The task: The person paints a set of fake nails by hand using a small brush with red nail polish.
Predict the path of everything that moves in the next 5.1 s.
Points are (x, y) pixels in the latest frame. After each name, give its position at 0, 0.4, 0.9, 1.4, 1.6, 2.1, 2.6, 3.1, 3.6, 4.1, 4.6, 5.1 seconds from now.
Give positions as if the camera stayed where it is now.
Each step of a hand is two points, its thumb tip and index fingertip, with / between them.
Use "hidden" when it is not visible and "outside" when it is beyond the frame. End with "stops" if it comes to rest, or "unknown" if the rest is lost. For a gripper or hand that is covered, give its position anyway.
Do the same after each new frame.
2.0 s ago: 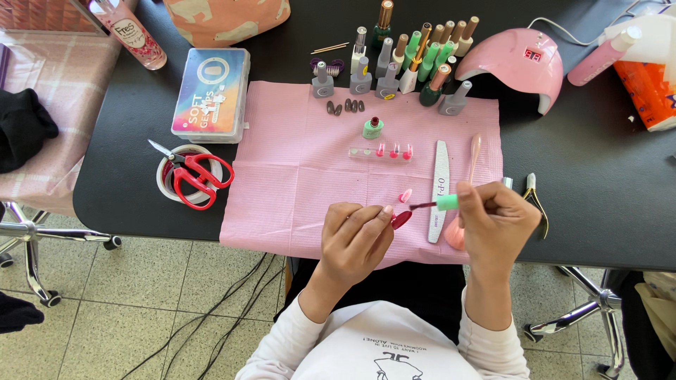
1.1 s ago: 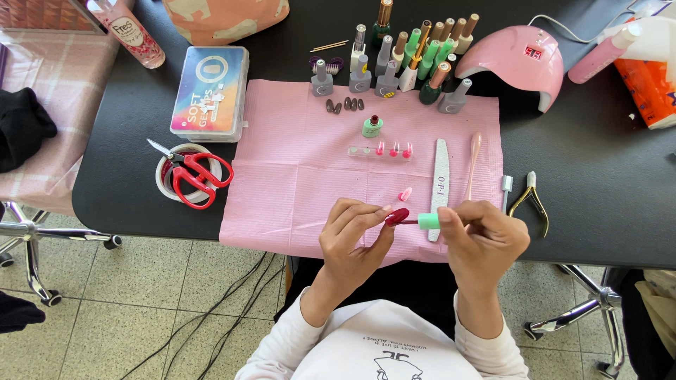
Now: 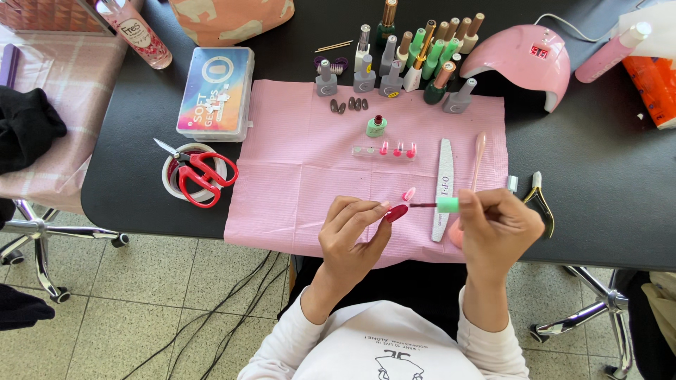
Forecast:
red fake nail on small holder: (396, 212) (397, 212) (396, 214) (388, 199) (377, 187) (370, 190) (367, 189) (366, 188) (366, 188) (364, 182) (372, 194) (375, 195)
mint green polish cap with brush: (447, 205) (434, 208) (441, 201) (448, 184) (461, 176) (453, 122) (398, 99) (393, 104) (397, 103) (423, 114) (410, 198) (422, 192)
left hand: (389, 212)/(392, 208) (387, 209)/(392, 207) (389, 211)/(392, 207) (383, 200)/(385, 194) (371, 191)/(369, 187) (366, 196)/(364, 193) (362, 195)/(363, 191) (362, 193)/(362, 190) (361, 194)/(362, 190) (360, 184)/(362, 178) (360, 187)/(368, 181) (363, 188)/(373, 181)
right hand: (453, 187)/(458, 213) (443, 189)/(449, 214) (452, 181)/(455, 207) (460, 164)/(459, 191) (477, 157)/(471, 182) (456, 117)/(463, 110) (402, 96)/(402, 89) (394, 101)/(393, 95) (398, 100)/(400, 96) (424, 113)/(427, 107) (419, 201)/(422, 189) (431, 197)/(433, 186)

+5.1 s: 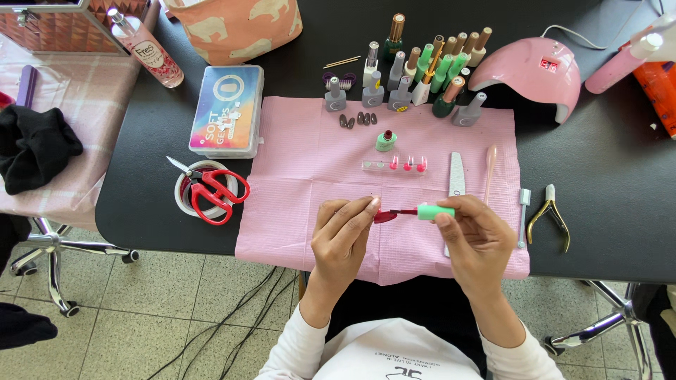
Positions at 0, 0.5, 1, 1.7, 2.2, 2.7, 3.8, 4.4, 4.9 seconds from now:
mint green polish cap with brush: (431, 212) (434, 208) (441, 208) (416, 217) (417, 216) (419, 218) (427, 219) (452, 213) (458, 212)
left hand: (372, 209)/(382, 203) (372, 208)/(380, 204) (373, 207)/(379, 202) (380, 209)/(382, 201) (380, 208)/(383, 202) (383, 210)/(383, 206) (392, 218)/(388, 216) (391, 223)/(386, 220) (388, 222)/(385, 221)
right hand: (441, 217)/(442, 206) (442, 211)/(443, 201) (448, 212)/(450, 202) (424, 216)/(427, 207) (424, 217)/(429, 206) (426, 219)/(431, 208) (430, 224)/(437, 212) (458, 220)/(462, 205) (466, 218)/(466, 204)

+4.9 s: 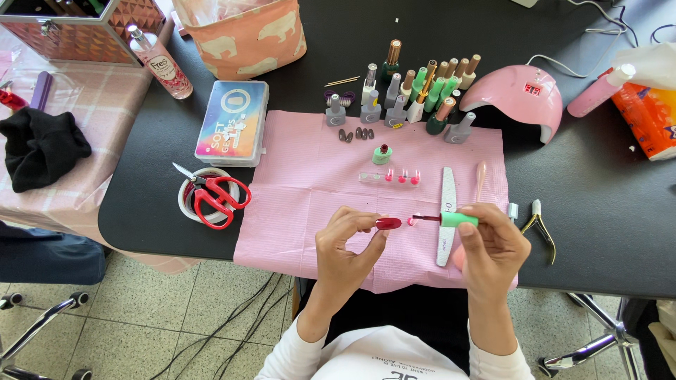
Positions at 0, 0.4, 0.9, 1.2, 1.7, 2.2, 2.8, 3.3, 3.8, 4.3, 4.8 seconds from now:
mint green polish cap with brush: (454, 220) (445, 220) (456, 220) (426, 228) (420, 229) (428, 230) (425, 233) (424, 234) (421, 231) (431, 229) (439, 224)
left hand: (388, 227)/(386, 225) (386, 221)/(388, 216) (378, 219)/(384, 214) (378, 218)/(384, 214) (382, 223)/(381, 218) (377, 221)/(375, 219) (375, 220)/(373, 221) (379, 222)/(380, 218) stops
right hand: (462, 225)/(462, 213) (453, 226)/(454, 215) (462, 227)/(462, 212) (434, 232)/(436, 221) (426, 232)/(429, 221) (433, 235)/(437, 222) (428, 238)/(435, 226) (430, 238)/(435, 225) (427, 237)/(433, 225) (434, 235)/(440, 222) (443, 228)/(447, 215)

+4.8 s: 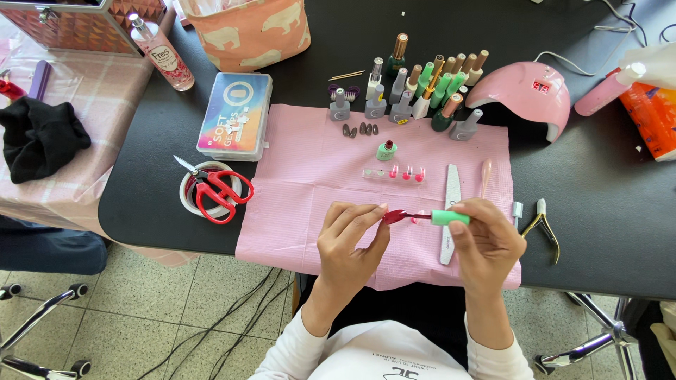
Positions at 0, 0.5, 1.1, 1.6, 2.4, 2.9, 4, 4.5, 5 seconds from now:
red fake nail on small holder: (394, 216) (391, 215) (392, 210) (392, 210) (370, 196) (382, 168) (382, 170) stops
mint green polish cap with brush: (445, 218) (454, 217) (439, 223) (431, 222) (459, 165) (413, 121) (399, 127) (392, 135) (388, 138)
left hand: (385, 217)/(390, 210) (385, 216)/(388, 210) (388, 213)/(385, 213) (387, 215)/(385, 212) (366, 201)/(367, 197) (378, 174)/(380, 168) (374, 177)/(379, 171) (371, 177)/(376, 172) (372, 181)/(375, 176)
right hand: (449, 223)/(453, 210) (458, 221)/(460, 207) (443, 226)/(450, 213) (435, 224)/(442, 213) (463, 165)/(474, 157) (414, 122)/(415, 111) (400, 128)/(394, 117) (395, 137)/(396, 133) (385, 140)/(400, 141)

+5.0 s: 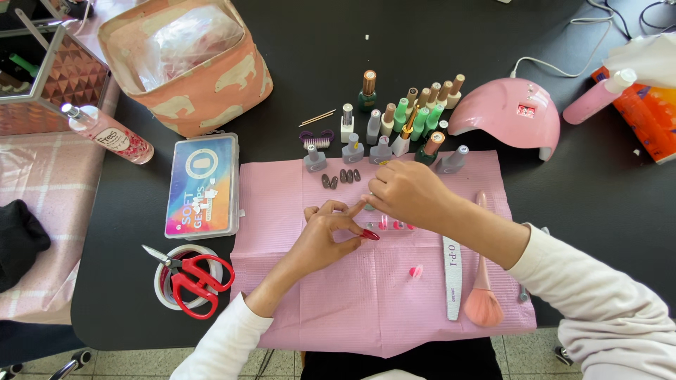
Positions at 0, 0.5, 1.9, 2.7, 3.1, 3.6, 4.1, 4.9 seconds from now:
red fake nail on small holder: (370, 234) (371, 236) (369, 234) (370, 233) (370, 231) (371, 233) (379, 232) (528, 176)
left hand: (362, 242)/(364, 237) (364, 244)/(366, 239) (361, 240)/(365, 237) (361, 241)/(365, 238) (362, 241)/(366, 236) (364, 241)/(367, 237) (374, 241)/(376, 236) (526, 187)/(525, 176)
right hand: (369, 195)/(385, 194) (368, 192)/(383, 188) (362, 195)/(382, 184) (370, 197)/(380, 187) (370, 200)/(380, 186) (369, 196)/(381, 187) (400, 189)/(405, 172) (548, 158)/(570, 101)

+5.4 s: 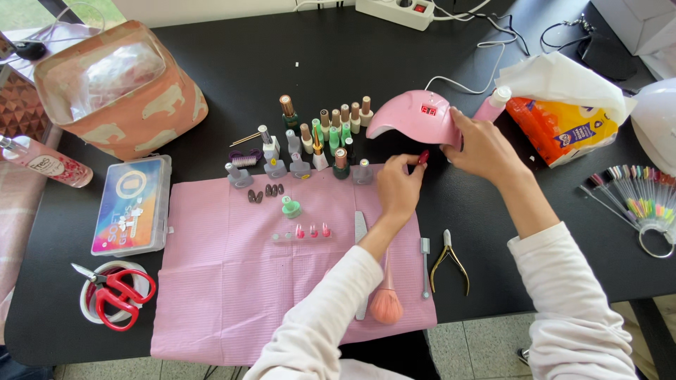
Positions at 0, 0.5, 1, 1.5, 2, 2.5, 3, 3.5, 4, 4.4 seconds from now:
red fake nail on small holder: (423, 158) (417, 138) (413, 141) hidden hidden hidden hidden hidden hidden hidden
pink UV nail lamp: (418, 116) (420, 112) (420, 112) (417, 116) (415, 132) stops
left hand: (422, 163)/(419, 159) (416, 143)/(413, 138) (415, 146)/(410, 138) (415, 153)/(412, 156) (436, 160)/(403, 120) (433, 160)/(401, 123) (434, 158)/(403, 126) (435, 159)/(404, 126) (429, 150)/(403, 124) (328, 151)/(318, 155)
right hand: (447, 148)/(452, 109) (451, 142)/(454, 103) (452, 143)/(454, 104) (450, 146)/(453, 109) (444, 164)/(446, 121) (436, 162)/(427, 108) (439, 165)/(427, 112) (439, 167)/(430, 114) (441, 168)/(441, 116) (439, 172)/(444, 107)

